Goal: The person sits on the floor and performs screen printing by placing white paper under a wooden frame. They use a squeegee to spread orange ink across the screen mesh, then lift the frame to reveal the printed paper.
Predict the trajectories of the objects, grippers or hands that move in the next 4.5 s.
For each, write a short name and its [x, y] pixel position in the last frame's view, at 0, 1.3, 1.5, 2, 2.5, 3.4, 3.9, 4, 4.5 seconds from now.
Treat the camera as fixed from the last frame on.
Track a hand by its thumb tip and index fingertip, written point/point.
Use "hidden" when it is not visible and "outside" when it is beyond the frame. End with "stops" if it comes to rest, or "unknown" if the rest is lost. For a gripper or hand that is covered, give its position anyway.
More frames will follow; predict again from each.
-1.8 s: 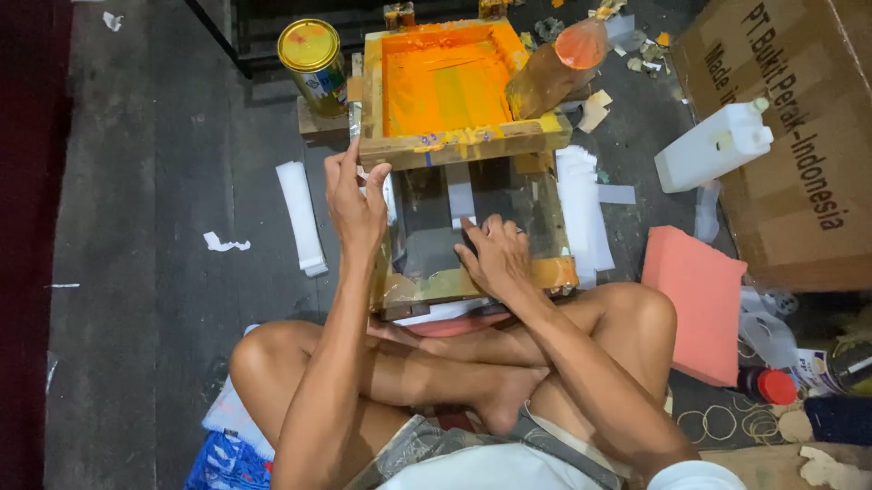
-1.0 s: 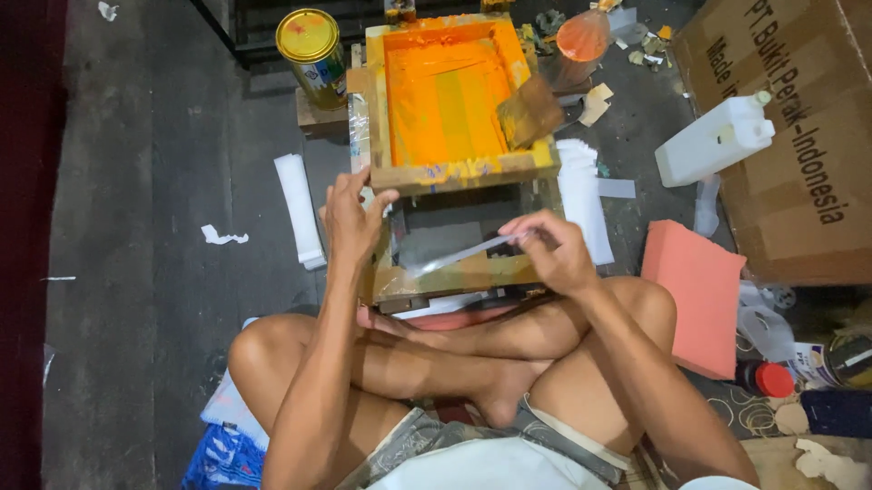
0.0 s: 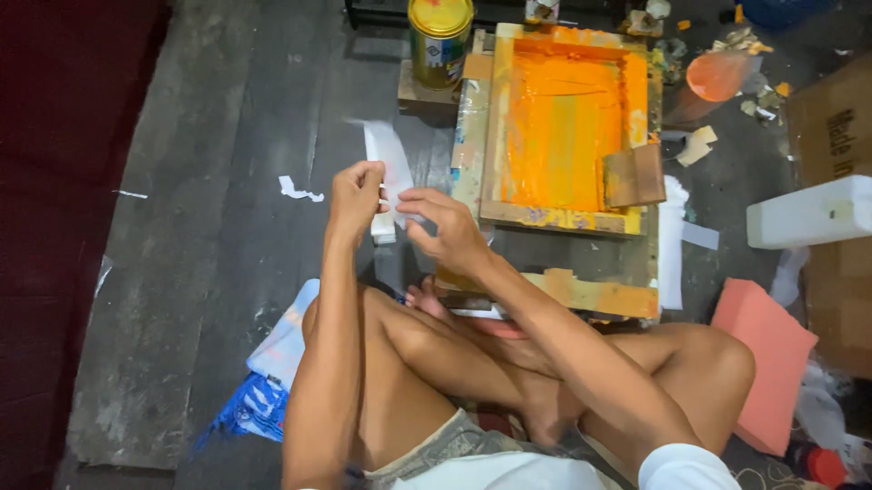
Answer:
white paper strip: [699, 235] [699, 235] [699, 235] [699, 235] [699, 235] [698, 275] hidden hidden hidden
left hand: [380, 166]/[389, 173] [377, 196]/[376, 199] [372, 192]/[370, 195] [575, 209]/[583, 209] [709, 279]/[715, 277] [706, 261]/[706, 259] stops
right hand: [407, 218]/[395, 209] [391, 223]/[392, 233] [394, 217]/[395, 223] [666, 210]/[656, 202] [681, 253]/[672, 249] [664, 255]/[682, 244] [676, 254]/[684, 254] [680, 251]/[687, 249] [682, 260]/[690, 256]

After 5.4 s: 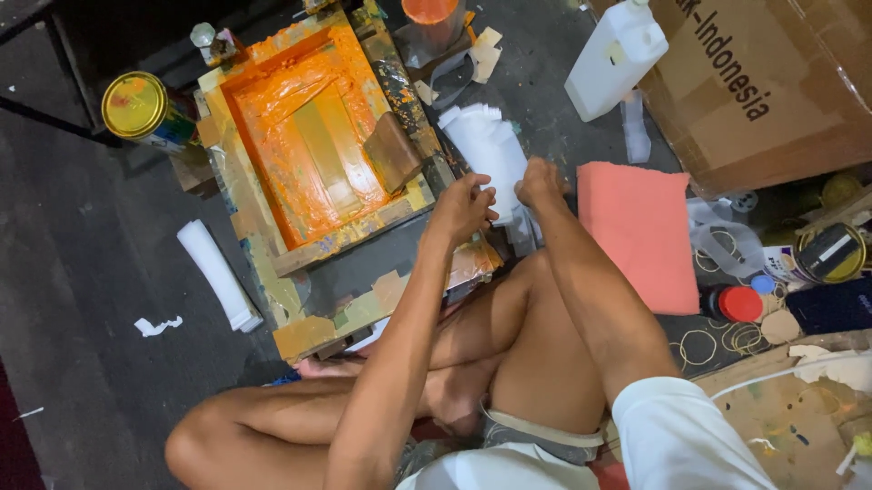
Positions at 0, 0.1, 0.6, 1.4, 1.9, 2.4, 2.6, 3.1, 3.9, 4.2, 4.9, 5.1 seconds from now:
bunch of white paper strips: hidden [506, 168] [527, 132] [495, 153] [342, 288] [344, 321] [359, 304] [368, 300] [350, 298] [359, 302] [370, 307] [357, 318]
left hand: [491, 191]/[490, 183] [490, 192]/[489, 183] [492, 183]/[486, 174] [468, 170]/[461, 165] [366, 238]/[389, 259] [350, 319]/[363, 323] [331, 318]/[337, 316] [339, 305]/[343, 297] [300, 283]/[301, 317] [313, 290]/[315, 300] [328, 302]/[333, 295] [323, 294]/[309, 253]
right hand: [522, 183]/[531, 174] [522, 183]/[528, 175] [523, 145]/[526, 142] [499, 165]/[490, 149] [415, 203]/[406, 189] [393, 270]/[389, 261] [418, 270]/[416, 261] [413, 294]/[406, 259] [405, 250]/[426, 273] [409, 256]/[430, 271] [416, 248]/[444, 268] [385, 265]/[417, 283]

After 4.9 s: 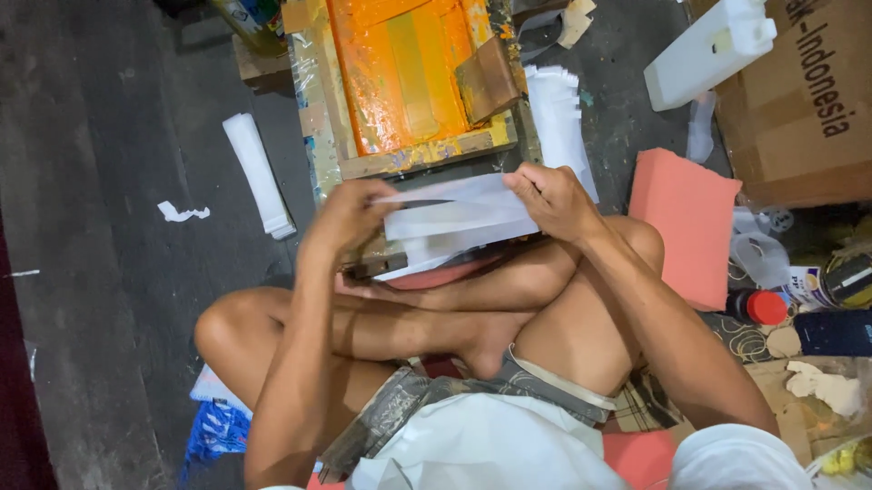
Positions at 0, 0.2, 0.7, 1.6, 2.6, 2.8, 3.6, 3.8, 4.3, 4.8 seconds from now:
bunch of white paper strips: [456, 218] [452, 220] [477, 161] [432, 211] [440, 224] [441, 223] [446, 232] stops
left hand: [401, 211]/[407, 205] [410, 195]/[401, 153] [374, 180]/[364, 163] [410, 239]/[412, 199] [407, 248]/[408, 215] [406, 243]/[405, 223] [387, 214]/[387, 209] [445, 225]/[440, 199] [385, 219]/[393, 215] [386, 194]/[399, 192]
right hand: [511, 172]/[530, 200] [484, 178]/[505, 206] [521, 156]/[535, 173] [471, 190]/[469, 190] [473, 224]/[471, 202] [476, 224]/[474, 200] [497, 189]/[488, 179] [481, 196]/[470, 182] [525, 181]/[518, 163] [488, 199]/[485, 185]

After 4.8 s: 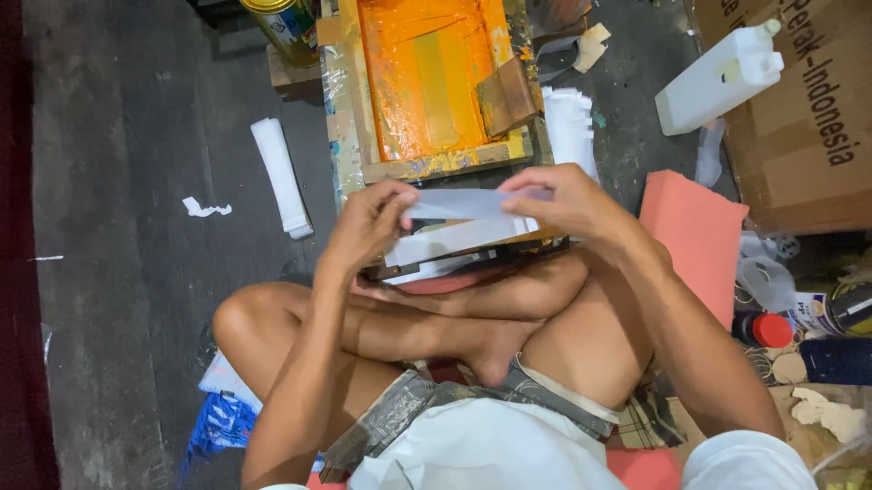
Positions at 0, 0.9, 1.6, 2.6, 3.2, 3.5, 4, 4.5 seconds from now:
white paper strip: [463, 204] [426, 195] [484, 197] [484, 208] [468, 199] [466, 191] [466, 183] [471, 205]
left hand: [409, 198]/[421, 197] [357, 198]/[370, 198] [474, 219]/[473, 209] [439, 212]/[442, 213] [445, 223]/[451, 222] [407, 217]/[412, 213] [390, 198]/[404, 180] [379, 187]/[359, 166]
right hand: [505, 207]/[502, 195] [493, 177]/[477, 162] [477, 201]/[457, 167] [544, 190]/[537, 178] [498, 185]/[490, 176] [532, 169]/[528, 158] [552, 172]/[540, 172] [527, 196]/[518, 194]

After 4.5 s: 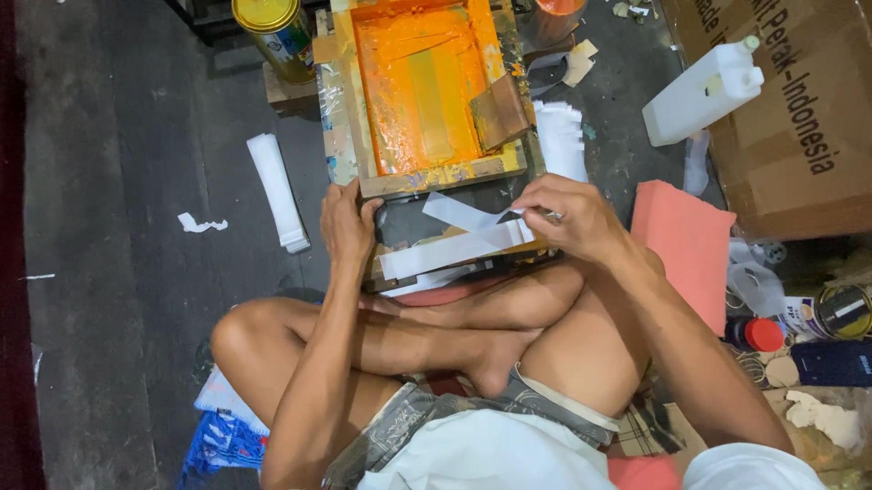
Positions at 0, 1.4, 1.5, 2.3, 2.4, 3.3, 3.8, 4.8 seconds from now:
wooden screen frame with orange ink: [425, 86] [421, 30] [420, 29] [421, 26] [421, 26] [427, 63] [426, 87] [427, 88]
white paper strip: [470, 218] [433, 142] [433, 139] [433, 136] [434, 135] [439, 166] hidden hidden
left hand: [378, 200]/[358, 180] [331, 93]/[310, 72] [331, 90]/[309, 70] [328, 87]/[305, 63] [328, 86]/[304, 61] [359, 154]/[336, 136] [376, 199]/[360, 178] [409, 270]/[407, 237]
right hand: [524, 208]/[516, 207] [442, 209]/[436, 195] [444, 208]/[436, 192] [444, 205]/[439, 190] [443, 203]/[442, 194] [458, 217]/[447, 212] [467, 230]/[455, 222] [497, 250]/[484, 233]

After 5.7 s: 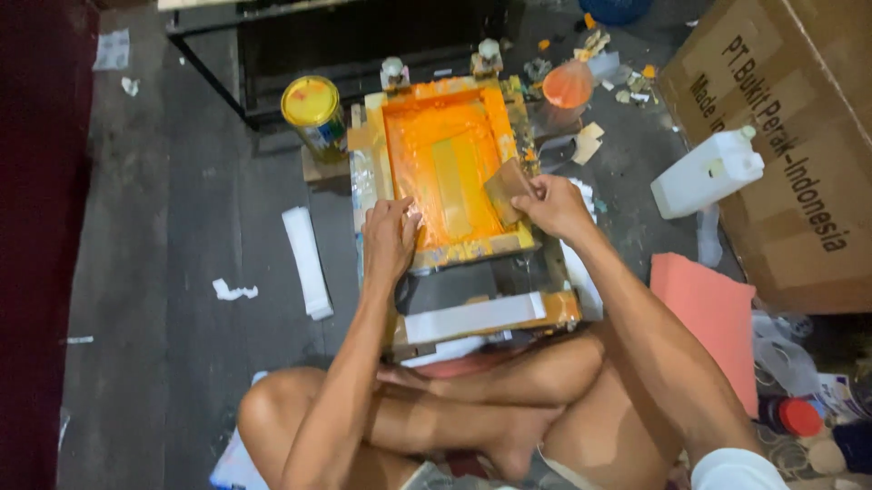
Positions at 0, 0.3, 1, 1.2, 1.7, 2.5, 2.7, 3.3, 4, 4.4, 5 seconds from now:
wooden squeegee: [511, 189] [465, 146] [441, 168] [444, 194] [457, 228] [455, 220] [453, 205] [444, 150] [453, 212] [457, 228] [456, 227]
left hand: [418, 216]/[411, 201] [420, 181]/[406, 165] [418, 184]/[426, 168] [420, 210]/[427, 192] [437, 236]/[430, 229] [435, 234]/[425, 213] [433, 223]/[426, 199] [416, 168]/[417, 153] [426, 221]/[431, 204] [436, 238]/[430, 225] [434, 240]/[428, 231]
right hand: [514, 205]/[524, 193] [481, 154]/[473, 145] [456, 175]/[446, 165] [459, 199]/[450, 186] [462, 224]/[469, 200] [471, 230]/[473, 189] [473, 216]/[473, 180] [463, 160]/[467, 143] [477, 216]/[469, 195] [472, 230]/[470, 206] [472, 233]/[473, 204]

